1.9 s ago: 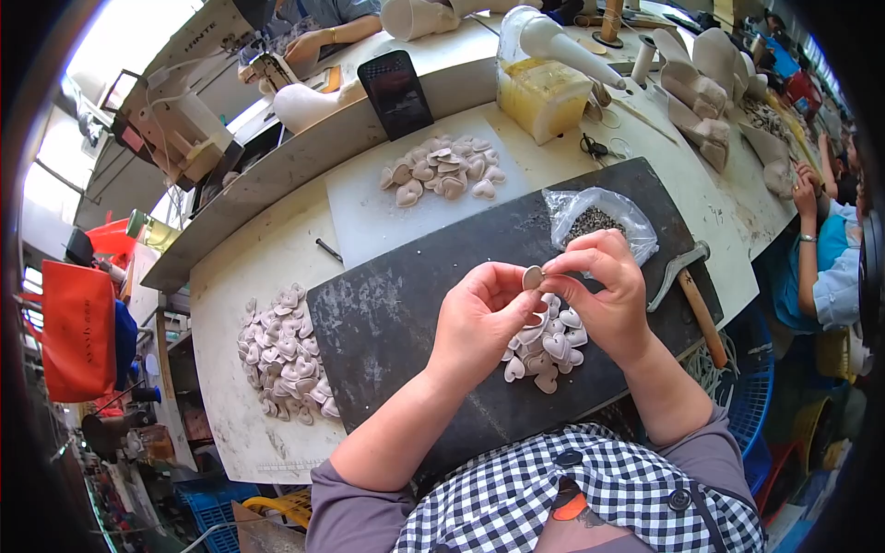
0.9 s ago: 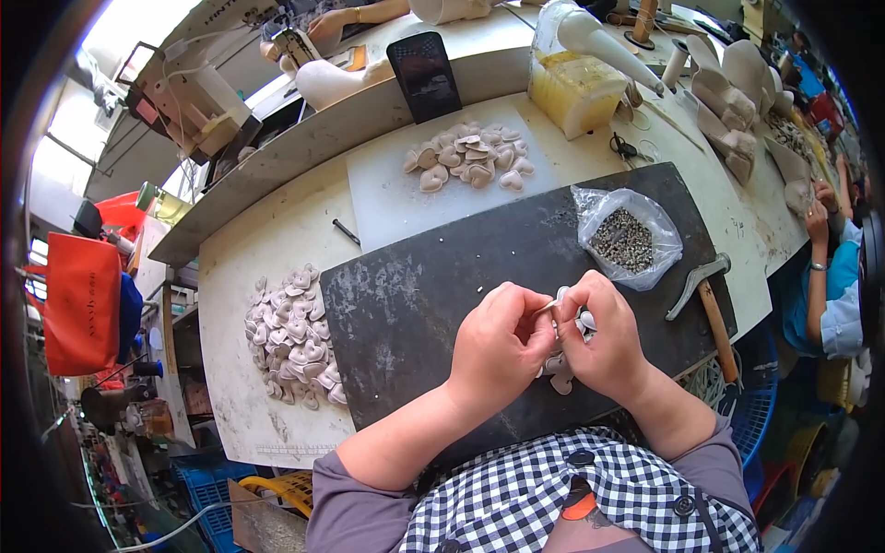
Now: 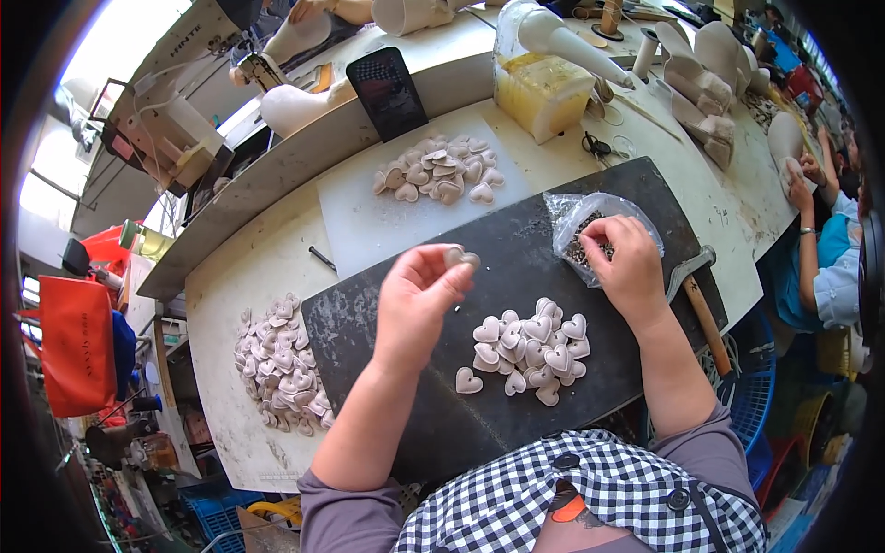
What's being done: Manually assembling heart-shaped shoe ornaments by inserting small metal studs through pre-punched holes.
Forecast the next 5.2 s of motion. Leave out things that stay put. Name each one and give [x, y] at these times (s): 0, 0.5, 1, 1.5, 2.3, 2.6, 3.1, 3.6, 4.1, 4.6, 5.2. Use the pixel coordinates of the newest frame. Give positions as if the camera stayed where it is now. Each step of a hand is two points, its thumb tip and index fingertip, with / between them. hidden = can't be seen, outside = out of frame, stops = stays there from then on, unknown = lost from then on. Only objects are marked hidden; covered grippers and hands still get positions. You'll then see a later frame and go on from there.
pale pink heart ornament: [462, 259] [526, 295] [530, 308] [527, 311] [514, 346] hidden hidden hidden hidden hidden hidden
pale pink heart ornament: hidden hidden hidden hidden hidden [373, 193] [453, 230] [511, 276] [528, 290] [538, 303] [536, 317]
left hand: [463, 263]/[456, 253] [531, 308]/[528, 294] [532, 318]/[536, 306] [534, 319]/[534, 309] [464, 268]/[465, 257] [382, 190]/[368, 189] [446, 233]/[446, 221] [511, 282]/[512, 266] [528, 305]/[524, 287] [538, 318]/[536, 302] [529, 330]/[530, 317]
right hand: [585, 245]/[593, 240] [548, 303]/[552, 293] [544, 306]/[550, 300] [543, 308]/[548, 303] [533, 344]/[534, 329] [584, 245]/[590, 234] [587, 245]/[588, 235] [591, 247]/[591, 240] [540, 296]/[547, 283] [556, 302]/[564, 295] [546, 325]/[555, 306]

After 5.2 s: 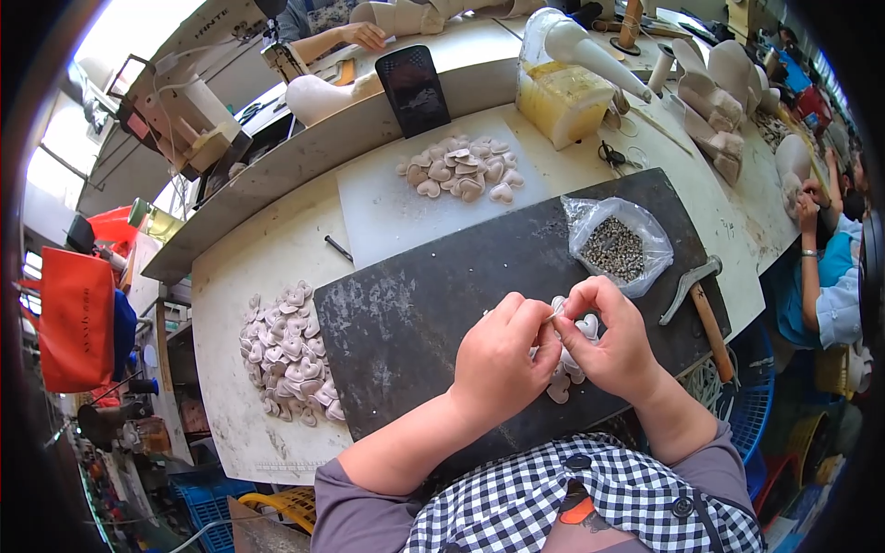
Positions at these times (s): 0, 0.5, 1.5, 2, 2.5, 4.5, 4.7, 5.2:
pale pink heart ornament: hidden hidden [533, 282] [546, 294] [550, 302] hidden hidden hidden
left hand: [546, 326]/[547, 314] [474, 200]/[455, 188] [537, 288]/[536, 279] [547, 311]/[545, 294] [557, 313]/[552, 309] [540, 281]/[539, 270] [543, 281]/[542, 273] [532, 271]/[538, 266]
right hand: [562, 321]/[572, 304] [593, 249]/[600, 243] [608, 247]/[611, 242] [560, 301]/[566, 287] [564, 307]/[572, 293] [563, 292]/[564, 283] [568, 288]/[572, 277] [567, 324]/[570, 310]

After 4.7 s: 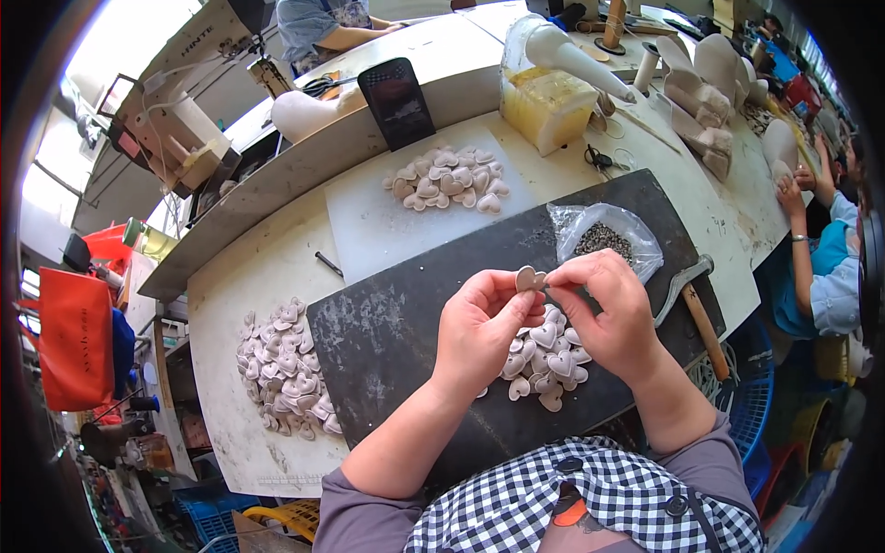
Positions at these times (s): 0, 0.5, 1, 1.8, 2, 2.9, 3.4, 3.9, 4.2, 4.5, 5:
pale pink heart ornament: [530, 279] [523, 274] [541, 290] [539, 297] [534, 313] hidden hidden hidden hidden hidden hidden
pale pink heart ornament: hidden hidden hidden hidden hidden [482, 221] [533, 277] [540, 289] [547, 297] stops
left hand: [531, 290]/[529, 282] [518, 281]/[525, 275] [538, 300]/[542, 288] [544, 308]/[540, 300] [539, 321]/[530, 309] [493, 229]/[477, 225] [535, 289]/[534, 277] [544, 299]/[543, 288] [550, 307]/[547, 301] [548, 314]/[546, 309] [542, 309]/[543, 300]
right hand: [556, 296]/[559, 286] [556, 333]/[559, 319] [557, 298]/[566, 286] [557, 300]/[562, 290] [550, 319]/[555, 298] [591, 251]/[596, 249] [556, 290]/[556, 275] [556, 290]/[563, 283] [557, 301]/[560, 291] [559, 311]/[566, 302] [557, 303]/[565, 294]

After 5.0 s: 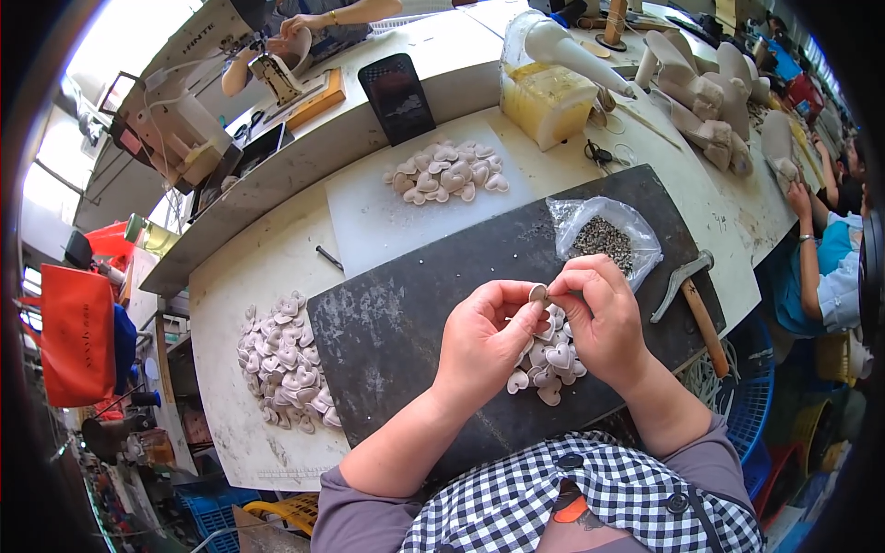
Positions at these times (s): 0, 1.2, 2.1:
pale pink heart ornament: [538, 293] [533, 307] [496, 321]
left hand: [539, 302]/[540, 293] [493, 257]/[491, 250] [503, 330]/[495, 305]
right hand: [554, 296]/[561, 287] [545, 307]/[550, 292] [589, 260]/[591, 244]

